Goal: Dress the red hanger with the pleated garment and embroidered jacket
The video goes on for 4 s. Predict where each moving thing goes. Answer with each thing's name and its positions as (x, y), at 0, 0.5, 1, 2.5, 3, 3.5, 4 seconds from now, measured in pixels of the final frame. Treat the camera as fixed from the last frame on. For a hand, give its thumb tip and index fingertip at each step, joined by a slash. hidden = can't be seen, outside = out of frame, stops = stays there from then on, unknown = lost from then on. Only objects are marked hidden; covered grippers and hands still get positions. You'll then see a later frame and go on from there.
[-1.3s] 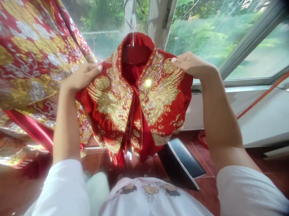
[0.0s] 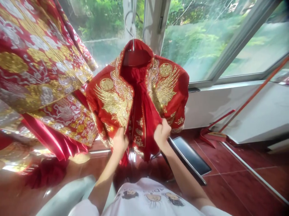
right hand: (161, 125)/(156, 124) (151, 127)/(153, 123) (140, 134)/(139, 129) (144, 149)/(146, 147) (144, 148)/(146, 144) (144, 148)/(145, 148) (149, 149)/(154, 147)

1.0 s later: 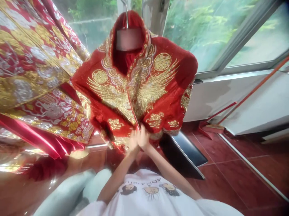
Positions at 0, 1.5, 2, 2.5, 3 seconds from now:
right hand: (136, 131)/(136, 125) (141, 146)/(144, 144) (141, 146)/(143, 141) (141, 146)/(143, 146) (146, 146)/(152, 143)

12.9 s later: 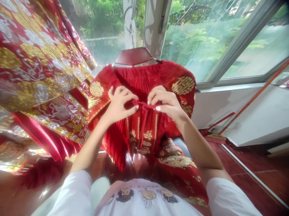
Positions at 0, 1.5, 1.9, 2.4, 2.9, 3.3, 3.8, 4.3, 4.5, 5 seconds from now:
red pleated garment: (141, 114) (135, 107) (135, 107) (136, 107) (135, 105) (136, 104) (136, 107) (136, 107) (136, 108) (137, 112)
left hand: (139, 107)/(138, 102) (137, 110)/(138, 110) (130, 112)/(131, 112) (135, 111)/(136, 105) (133, 109)/(134, 108) (134, 123)/(135, 125) (134, 109)/(134, 106) (131, 112)/(134, 114) (133, 114)/(135, 114) (114, 110)/(115, 110)
right hand: (151, 107)/(152, 110) (139, 110)/(139, 112) (140, 109)/(140, 112) (138, 111)/(138, 113) (140, 108)/(137, 109) (173, 127)/(167, 131) (141, 115)/(135, 113) (135, 115)/(135, 120) (136, 118)/(137, 123) (141, 143)/(145, 148)

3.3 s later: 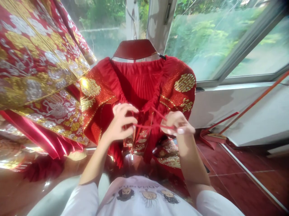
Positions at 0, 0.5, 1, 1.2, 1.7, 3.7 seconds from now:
red pleated garment: (137, 105) (137, 107) (137, 107) (136, 107) (137, 112) (138, 139)
left hand: (133, 125)/(135, 127) (134, 108)/(135, 105) (132, 112)/(134, 114) (133, 114)/(135, 114) (112, 111)/(113, 110) (108, 120)/(106, 120)
right hand: (178, 133)/(170, 135) (142, 116)/(136, 113) (135, 116)/(135, 121) (136, 119)/(137, 124) (141, 144)/(145, 150) (167, 101)/(169, 102)

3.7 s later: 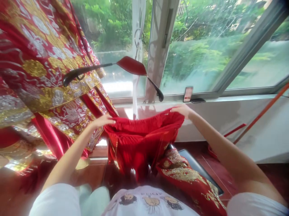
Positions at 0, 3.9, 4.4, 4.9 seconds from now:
red pleated garment: (142, 144) (150, 116) (146, 116) (142, 114)
red hanger: (132, 66) (139, 67) hidden hidden
left hand: (115, 124)/(113, 125) (173, 69)/(170, 71) unknown
right hand: (169, 109)/(171, 110) (184, 80)/(189, 64) (187, 85)/(190, 87) (169, 101)/(164, 96)

